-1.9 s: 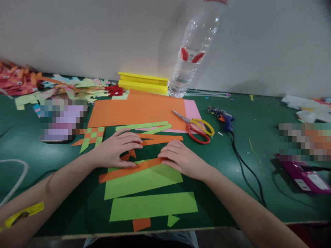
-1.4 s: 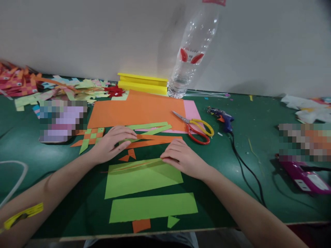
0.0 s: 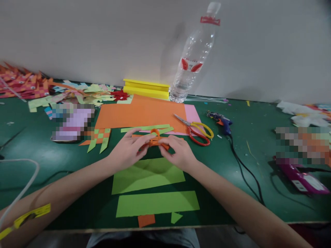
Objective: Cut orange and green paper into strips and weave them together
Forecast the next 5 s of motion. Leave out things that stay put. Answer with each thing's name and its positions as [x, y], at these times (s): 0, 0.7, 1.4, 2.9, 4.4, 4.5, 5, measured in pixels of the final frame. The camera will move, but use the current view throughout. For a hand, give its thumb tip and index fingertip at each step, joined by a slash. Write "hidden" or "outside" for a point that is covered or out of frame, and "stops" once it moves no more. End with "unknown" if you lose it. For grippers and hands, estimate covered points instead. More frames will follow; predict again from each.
orange paper strip: [155, 134] [156, 128] [154, 127] [154, 130] [154, 128] stops
left hand: [146, 144]/[156, 138] [154, 140]/[155, 131] [144, 131]/[145, 127] [146, 131]/[147, 135] [145, 129]/[145, 134] [145, 129]/[145, 133] [143, 129]/[144, 131]
right hand: [162, 146]/[157, 145] [156, 143]/[152, 137] [157, 136]/[165, 120] [161, 131]/[162, 131] [161, 130]/[163, 131] [162, 129]/[163, 131] [165, 128]/[165, 131]

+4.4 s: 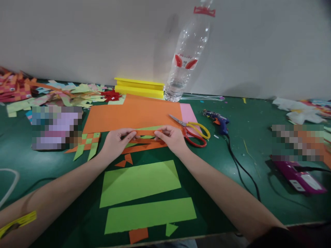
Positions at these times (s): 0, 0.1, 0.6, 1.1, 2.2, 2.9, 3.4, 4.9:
orange paper strip: [146, 131] [146, 130] [146, 129] [149, 123] [153, 124] [161, 117] stops
left hand: [136, 133]/[138, 137] [136, 132]/[137, 136] [135, 132]/[136, 134] [129, 129]/[127, 119] [140, 142]/[145, 141] [139, 140]/[145, 138] [138, 138]/[141, 132] [141, 139]/[140, 135]
right hand: [154, 133]/[156, 133] [155, 132]/[157, 133] [158, 130]/[158, 134] [162, 126]/[165, 133] [161, 128]/[162, 134] [160, 130]/[159, 130] [151, 145]/[147, 140] [156, 136]/[152, 135]

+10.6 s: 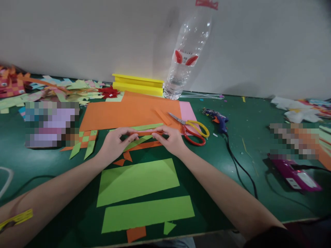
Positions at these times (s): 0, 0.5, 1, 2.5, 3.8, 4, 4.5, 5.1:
orange paper strip: [145, 133] [146, 131] [145, 130] [159, 119] [163, 115] stops
left hand: [138, 135]/[137, 137] [136, 132]/[135, 135] [136, 131]/[134, 136] [134, 135]/[138, 134] [136, 138]/[141, 135] [138, 139]/[142, 135] [139, 140]/[142, 135] [139, 140]/[142, 131]
right hand: [153, 135]/[151, 134] [156, 130]/[157, 131] [157, 129]/[156, 130] [170, 119]/[172, 120] [165, 125]/[165, 119] [160, 131]/[157, 123] [157, 133]/[155, 124] [153, 138]/[149, 130]

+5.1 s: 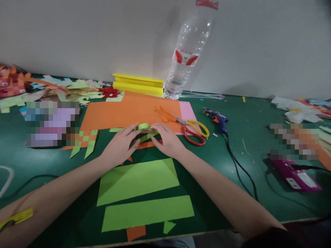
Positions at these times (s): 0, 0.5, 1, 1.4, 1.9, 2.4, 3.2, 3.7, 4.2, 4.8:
green paper strip: [144, 126] [145, 127] [144, 130] [145, 134] [145, 137] [146, 136] [146, 135] [145, 133] stops
left hand: [139, 140]/[142, 131] [142, 142]/[146, 128] [137, 137]/[143, 137] [139, 141]/[144, 142] [140, 142]/[142, 144] [138, 141]/[140, 143] [138, 139]/[140, 141] [138, 138]/[140, 141] [136, 136]/[137, 129] [136, 133]/[137, 133]
right hand: [153, 138]/[149, 130] [151, 145]/[143, 135] [151, 145]/[141, 142] [153, 141]/[145, 131] [152, 142]/[147, 141] [152, 139]/[152, 139] [152, 138]/[157, 138] [153, 136]/[158, 139] [153, 137]/[151, 131] [153, 137]/[150, 132]

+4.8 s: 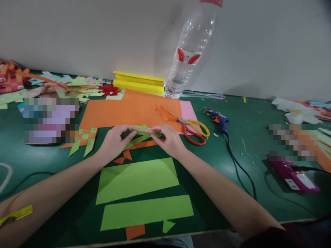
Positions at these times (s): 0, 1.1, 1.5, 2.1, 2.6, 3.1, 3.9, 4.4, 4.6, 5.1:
green paper strip: [144, 132] [145, 132] [145, 129] [144, 129] [144, 129] [145, 129] [154, 119] stops
left hand: [136, 132]/[138, 131] [135, 131]/[138, 131] [133, 129]/[135, 130] [133, 129]/[134, 129] [135, 129]/[135, 130] [133, 129]/[133, 128] [138, 138]/[143, 133] [141, 143]/[145, 133] [140, 142]/[145, 134] [141, 142]/[143, 138]
right hand: [153, 136]/[151, 131] [152, 136]/[152, 135] [156, 130]/[158, 132] [156, 129]/[158, 132] [155, 131]/[156, 131] [157, 128]/[160, 131] [165, 121]/[163, 121] [160, 128]/[160, 121] [158, 132]/[155, 126] [153, 138]/[147, 135]

